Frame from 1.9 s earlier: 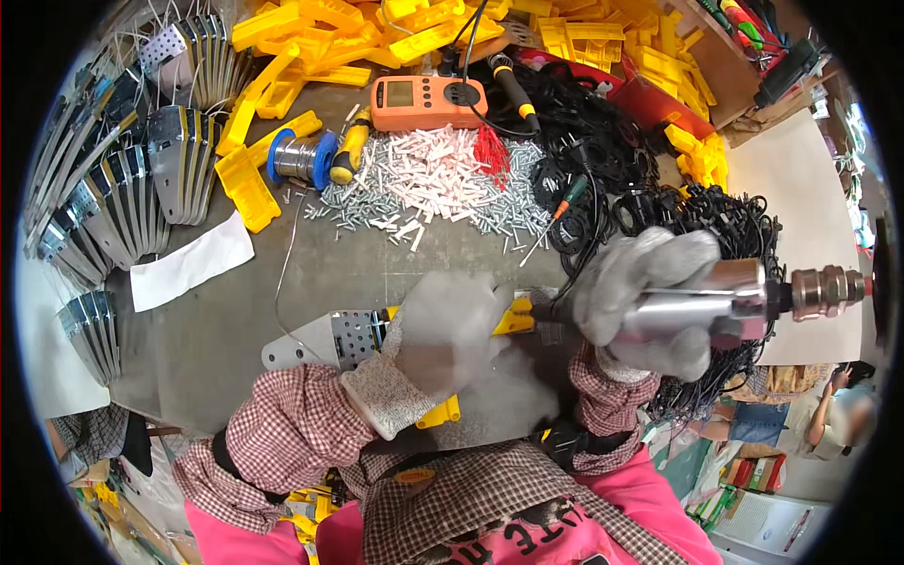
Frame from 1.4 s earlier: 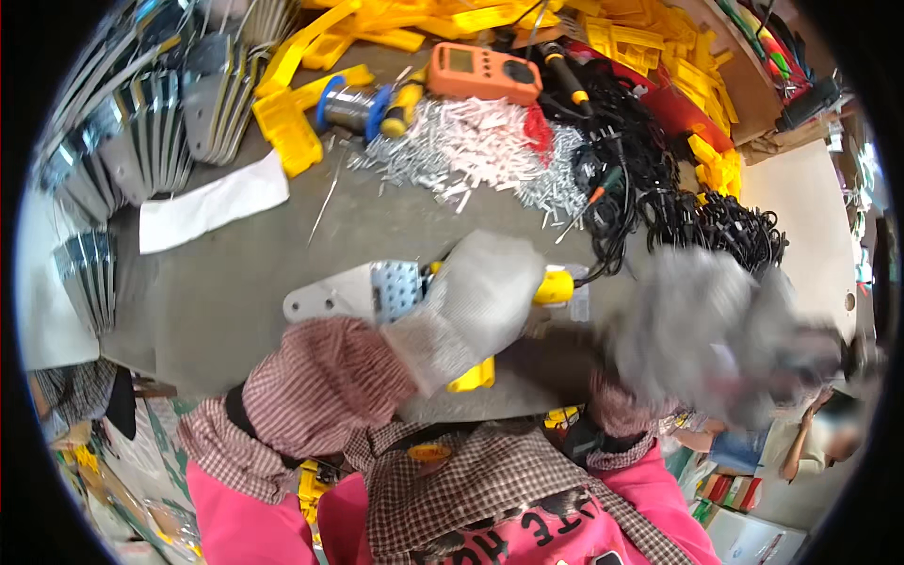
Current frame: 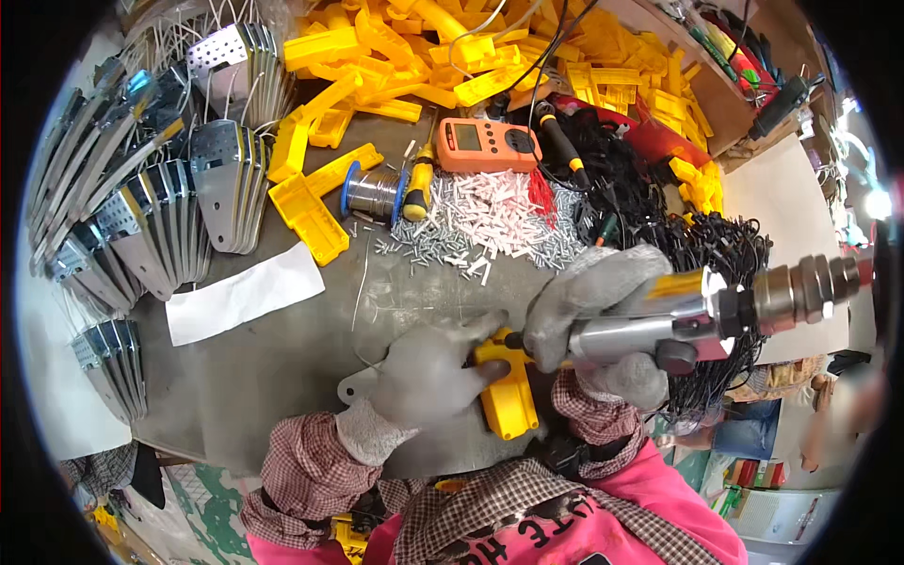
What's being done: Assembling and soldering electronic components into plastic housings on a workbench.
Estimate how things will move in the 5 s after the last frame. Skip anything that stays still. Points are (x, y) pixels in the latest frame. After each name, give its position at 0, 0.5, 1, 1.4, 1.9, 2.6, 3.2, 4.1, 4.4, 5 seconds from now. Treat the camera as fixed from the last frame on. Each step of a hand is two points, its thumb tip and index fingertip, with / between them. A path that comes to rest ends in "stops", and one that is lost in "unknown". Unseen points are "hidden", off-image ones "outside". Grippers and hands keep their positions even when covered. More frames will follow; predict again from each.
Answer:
silver pneumatic screwdriver: (664, 325) (685, 265) (688, 293) (688, 303) (689, 310) (689, 310) (689, 310) (689, 310) (669, 303) (619, 321)
yellow-handled heating tool with metal plate: (473, 367) (471, 352) (524, 371) (498, 385) (484, 354) (493, 352) (486, 370) (508, 355) (491, 366) (506, 359)
left hand: (502, 369)/(500, 324) (499, 366)/(498, 327) (532, 384)/(530, 356) (614, 364)/(578, 345) (508, 385)/(495, 396) (505, 290)/(501, 286) (502, 349)/(498, 346) (512, 390)/(512, 351) (499, 387)/(501, 357) (516, 378)/(515, 349)
right hand: (559, 343)/(539, 323) (600, 294)/(573, 232) (645, 233)/(648, 223) (676, 186)/(690, 174) (571, 267)/(557, 254) (563, 235)/(563, 224) (548, 355)/(540, 343) (538, 401)/(520, 374) (649, 332)/(678, 295) (620, 306)/(613, 282)

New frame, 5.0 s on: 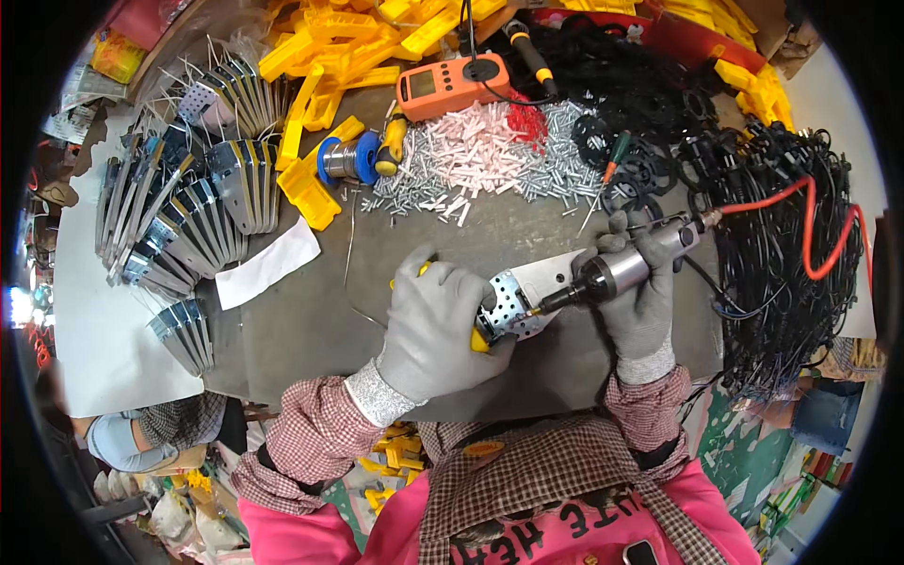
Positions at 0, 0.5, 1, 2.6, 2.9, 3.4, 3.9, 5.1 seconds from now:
silver pneumatic screwdriver: (629, 264) (622, 268) (630, 260) (692, 244) (625, 282) (613, 273) (620, 268) (632, 295)
yellow-handled heating tool with metal plate: (492, 311) (488, 315) (489, 315) (474, 347) (491, 353) (491, 355) (496, 361) (485, 356)
left hand: (500, 332)/(485, 300) (488, 338)/(486, 300) (493, 336)/(484, 309) (415, 388)/(430, 382) (437, 403)/(413, 369) (433, 403)/(413, 375) (431, 406)/(414, 376) (430, 397)/(416, 366)
right hand: (637, 244)/(634, 215) (635, 248)/(619, 232) (636, 250)/(621, 214) (741, 252)/(724, 176) (645, 265)/(632, 231) (633, 255)/(610, 232) (631, 254)/(615, 227) (641, 275)/(610, 255)

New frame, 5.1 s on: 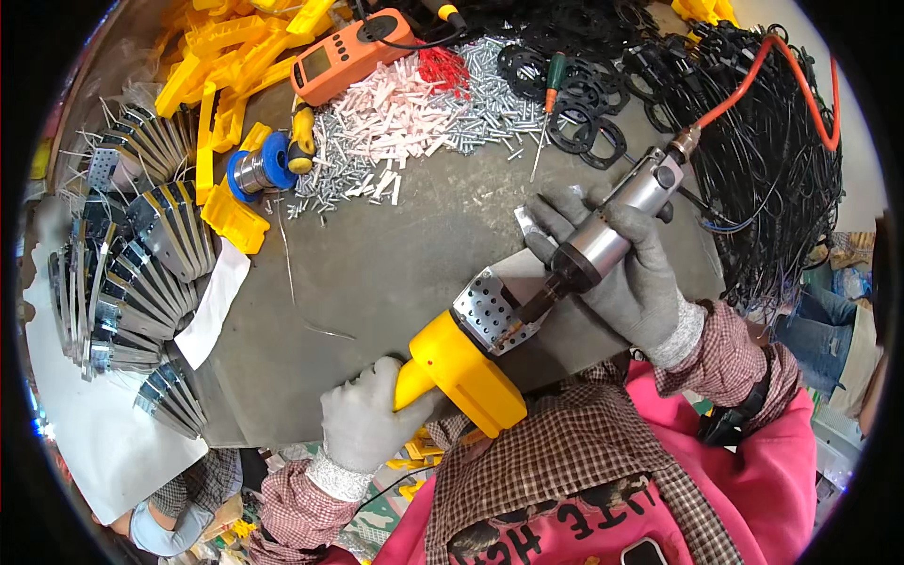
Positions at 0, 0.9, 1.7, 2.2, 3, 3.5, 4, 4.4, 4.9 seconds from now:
silver pneumatic screwdriver: (610, 233) (637, 184) (678, 122) stops
yellow-handled heating tool with metal plate: (466, 333) (413, 424) hidden hidden (448, 350) (456, 297) (468, 293) stops
left hand: (421, 393)/(396, 366) (394, 428)/(354, 414) (468, 331)/(452, 282) (462, 322)/(449, 302) (458, 326)/(450, 298) (459, 329)/(453, 303) (469, 340)/(470, 298) (467, 341)/(478, 293) (465, 345)/(474, 288)
right hand: (616, 209)/(575, 192) (644, 174)/(605, 160) unknown

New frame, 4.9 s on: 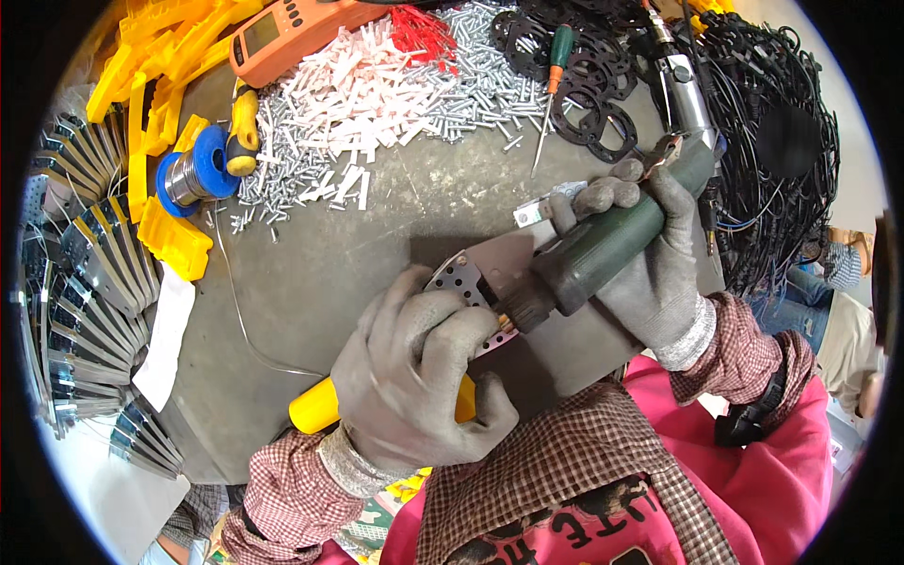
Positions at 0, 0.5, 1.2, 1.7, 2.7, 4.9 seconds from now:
yellow-handled heating tool with metal plate: (463, 311) (476, 324) hidden hidden hidden outside
yellow and black hand screwdriver: (243, 130) (243, 130) (243, 130) hidden hidden (550, 165)
left hand: (466, 375)/(479, 315) (462, 377)/(476, 304) (438, 317)/(431, 304) (427, 329)/(415, 332) (385, 246)/(375, 241) (432, 354)/(419, 317)

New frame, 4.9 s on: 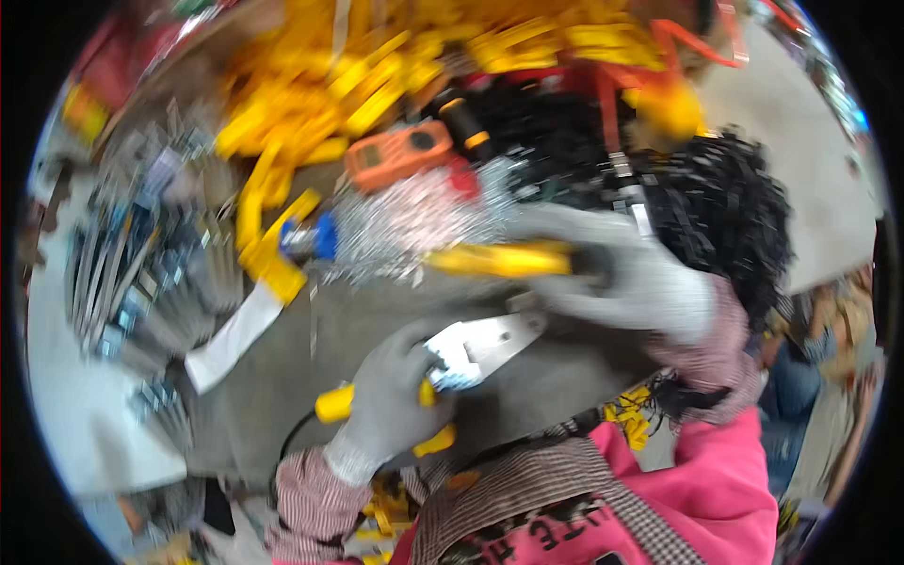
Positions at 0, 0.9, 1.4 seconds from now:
yellow and black hand screwdriver: (516, 260) (575, 351) (580, 344)
left hand: (449, 387)/(445, 356) (450, 394)/(447, 379) (452, 393)/(449, 380)
right hand: (535, 285)/(506, 235) (598, 347)/(577, 338) (611, 343)/(570, 336)

